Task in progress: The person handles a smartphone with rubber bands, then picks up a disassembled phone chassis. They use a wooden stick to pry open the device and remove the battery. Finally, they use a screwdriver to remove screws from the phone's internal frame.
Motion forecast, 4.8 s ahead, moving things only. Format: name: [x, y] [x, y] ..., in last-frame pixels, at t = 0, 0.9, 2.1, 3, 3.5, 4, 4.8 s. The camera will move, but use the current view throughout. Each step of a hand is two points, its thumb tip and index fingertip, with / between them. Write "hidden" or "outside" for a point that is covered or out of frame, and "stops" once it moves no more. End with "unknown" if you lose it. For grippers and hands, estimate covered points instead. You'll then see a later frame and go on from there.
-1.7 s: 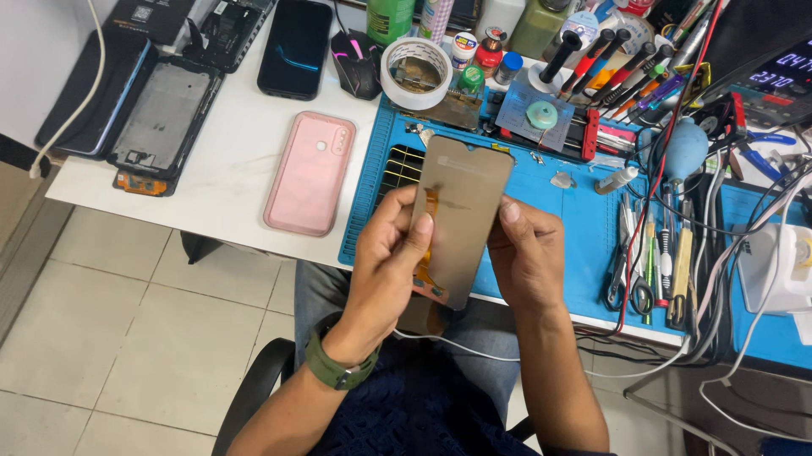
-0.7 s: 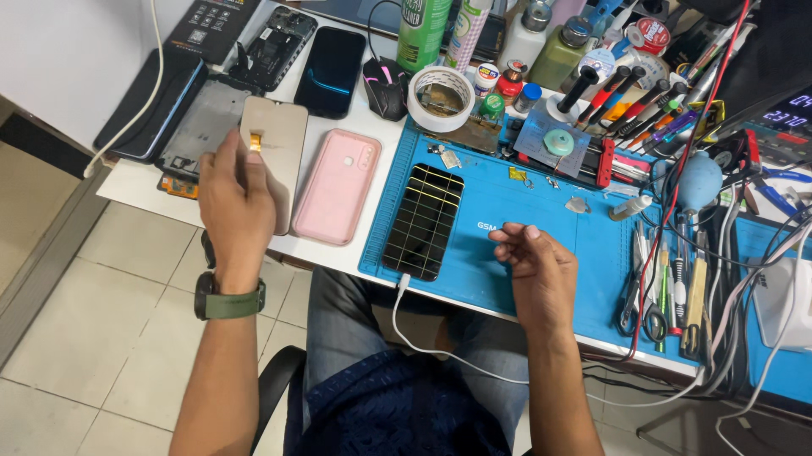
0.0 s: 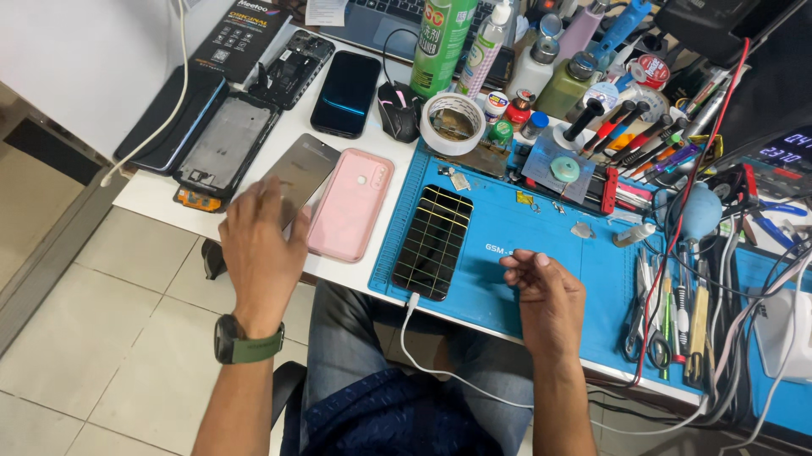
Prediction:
open phone chassis with battery and circuit board: [293, 68] [293, 68] [307, 49] [527, 276] [557, 380] [550, 382] [540, 387]
left hand: [305, 219]/[282, 189] [380, 102]/[348, 72] [320, 84]/[278, 42] [530, 307]/[508, 255] [533, 370]/[537, 317] [530, 376]/[527, 313] [521, 379]/[518, 317]
right hand: [542, 264]/[520, 257] [531, 264]/[510, 263] [522, 266]/[502, 265] [603, 285]/[592, 226] [602, 340]/[574, 311] [593, 341]/[567, 312] [580, 344]/[554, 315]

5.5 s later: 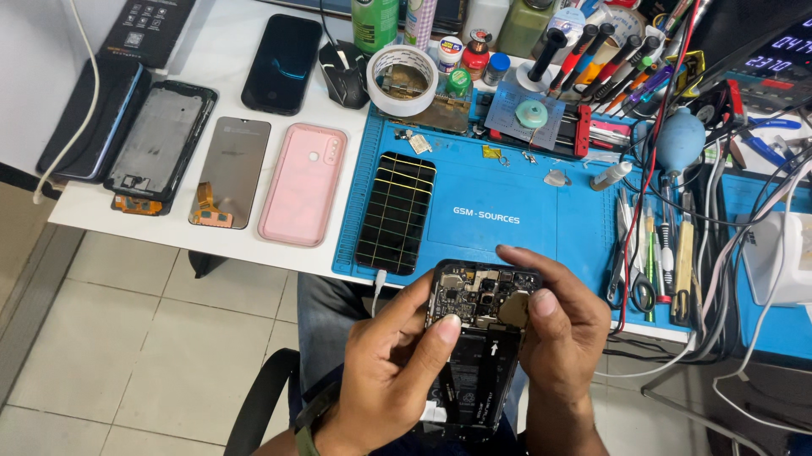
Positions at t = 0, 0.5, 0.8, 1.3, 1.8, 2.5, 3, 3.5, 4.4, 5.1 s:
open phone chassis with battery and circuit board: [476, 346] [459, 315] [453, 314] [453, 319] [449, 309] [441, 313] [435, 301] [438, 299] [434, 295] [430, 303]
left hand: [451, 330]/[454, 269] [411, 298]/[483, 287] [416, 300]/[477, 275] [423, 312]/[451, 277] [416, 307]/[444, 272] [401, 302]/[463, 273] [395, 302]/[437, 271] [405, 311]/[437, 270] [403, 307]/[436, 268] [390, 299]/[427, 264]
right hand: [541, 302]/[511, 260] [503, 267]/[502, 236] [506, 266]/[495, 248] [523, 276]/[500, 257] [512, 286]/[492, 292] [493, 271]/[489, 252] [466, 302]/[499, 292] [460, 301]/[505, 265] [459, 298]/[495, 271] [458, 308]/[457, 279]

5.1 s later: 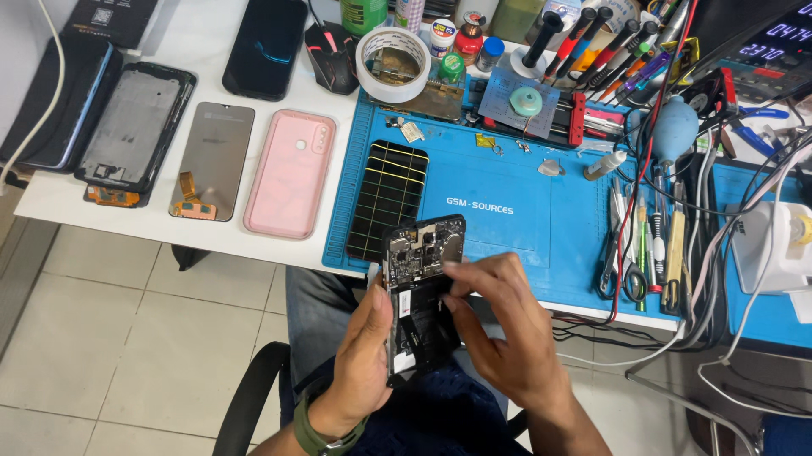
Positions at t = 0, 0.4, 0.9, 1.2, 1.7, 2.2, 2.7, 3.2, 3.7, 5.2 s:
open phone chassis with battery and circuit board: [422, 299] [420, 301] [426, 302] [430, 296] [427, 295] [418, 285] [422, 267] [504, 290] [477, 306] [455, 289]
pale yellow stick-like utility knife: [674, 258] [674, 258] [674, 258] [674, 258] [674, 258] [674, 258] [674, 258] [674, 258] [674, 258] [678, 360]
left hand: [380, 296]/[419, 258] [371, 285]/[440, 256] [450, 336]/[451, 275] [443, 336]/[440, 273] [444, 330]/[448, 298] [449, 354]/[438, 279] [317, 315]/[413, 227] [461, 313]/[473, 273] [462, 303]/[460, 296] [444, 300]/[459, 261]
right hand: [451, 303]/[451, 275] [473, 365]/[448, 367] [490, 346]/[503, 313] [430, 322]/[456, 287] [428, 322]/[417, 288] [419, 352]/[427, 342] [490, 306]/[494, 260] [538, 233]/[535, 203] [525, 236]/[500, 214] [682, 342]/[646, 328]

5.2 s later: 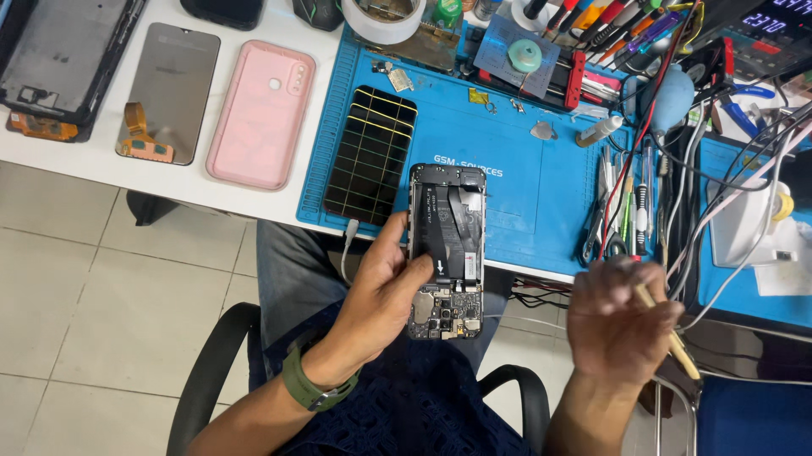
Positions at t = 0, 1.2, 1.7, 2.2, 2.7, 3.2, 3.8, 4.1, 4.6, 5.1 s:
open phone chassis with battery and circuit board: [447, 251] [454, 259] [455, 267] [452, 257] [453, 258] [456, 255] [450, 244] [448, 240] [460, 241] [454, 245]
pale yellow stick-like utility knife: [665, 329] [563, 287] [566, 308] [562, 292] [552, 344] [557, 314] [540, 368] [436, 344] [440, 352] [466, 370]
left hand: [435, 262]/[452, 222] [447, 255]/[455, 244] [446, 256]/[460, 241] [431, 247]/[452, 228] [435, 244]/[458, 230] [438, 244]/[459, 232] [432, 236]/[450, 211] [435, 241]/[451, 225] [443, 246]/[461, 223] [445, 285]/[461, 215]
right hand: [674, 311]/[638, 297] [489, 296]/[475, 286] [486, 316]/[476, 305] [485, 297]/[476, 287] [470, 323]/[459, 304] [478, 315]/[461, 289] [511, 283]/[504, 267] [472, 292]/[469, 305] [461, 289]/[470, 300] [469, 303]/[464, 297]

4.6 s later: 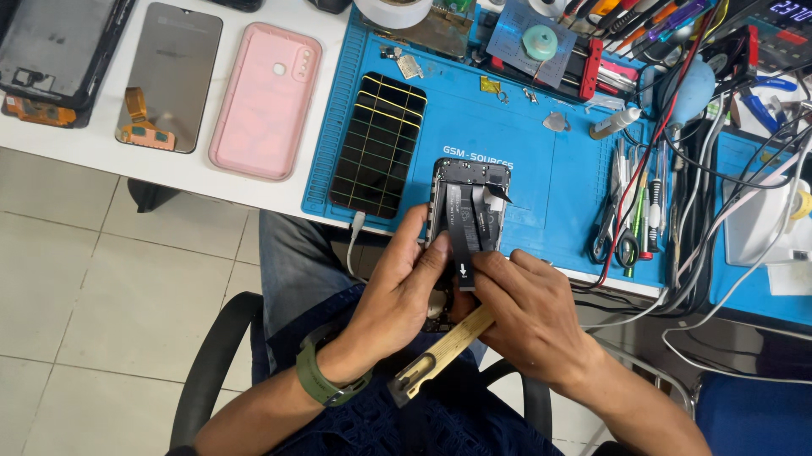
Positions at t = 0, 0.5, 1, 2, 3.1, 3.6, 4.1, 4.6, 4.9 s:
open phone chassis with battery and circuit board: [467, 239] [461, 243] [505, 213] [535, 187] [542, 182] [535, 174] stops
pale yellow stick-like utility knife: [444, 351] [471, 369] [614, 347] [576, 241] [608, 187] [647, 208] [608, 320] [604, 276] [622, 259]
left hand: [451, 245]/[469, 221] [451, 285]/[469, 213] [468, 257]/[479, 168] [491, 209]/[506, 149] [497, 207]/[513, 153] [485, 209]/[493, 155] [487, 210]/[499, 154] [490, 216]/[504, 155] [495, 215]/[503, 151]
right hand: [467, 288]/[476, 300] [474, 303]/[470, 296] [577, 271]/[588, 239] [517, 211]/[526, 193] [523, 225]/[522, 206] [566, 219]/[561, 197] [532, 263]/[554, 247] [524, 224]/[526, 219] [526, 218]/[529, 217]

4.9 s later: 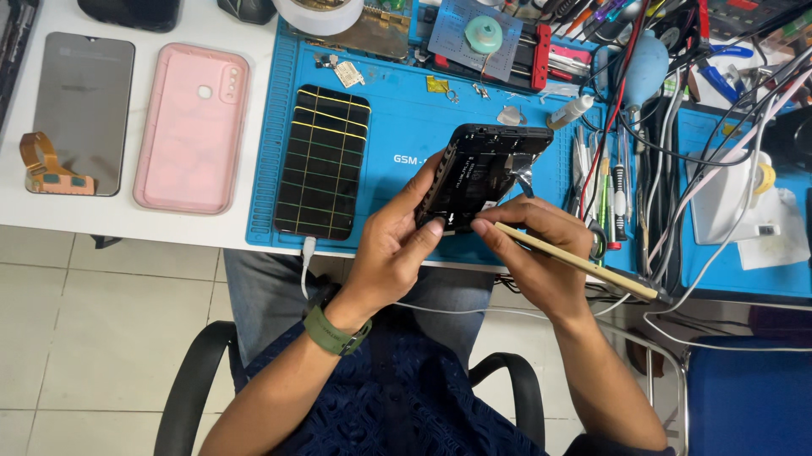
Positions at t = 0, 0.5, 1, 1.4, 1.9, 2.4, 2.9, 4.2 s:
open phone chassis with battery and circuit board: [481, 176] [483, 182] [486, 187] [484, 187] [484, 189] [482, 195] [484, 205] [470, 166]
pale yellow stick-like utility knife: [577, 262] [557, 287] [510, 309] [552, 281] [520, 285] [517, 289] [511, 298] [680, 201]
left hand: [444, 226]/[442, 159] [444, 224]/[440, 165] [443, 228]/[441, 170] [442, 236]/[440, 173] [434, 215]/[441, 168] [451, 228]/[444, 173] [438, 234]/[447, 188] [435, 213]/[428, 162]
right hand: [477, 226]/[479, 226] [473, 242]/[475, 236] [482, 248]/[540, 204] [504, 223]/[510, 215] [471, 237]/[506, 203] [478, 232]/[504, 212] [474, 237]/[505, 222] [640, 228]/[691, 207]

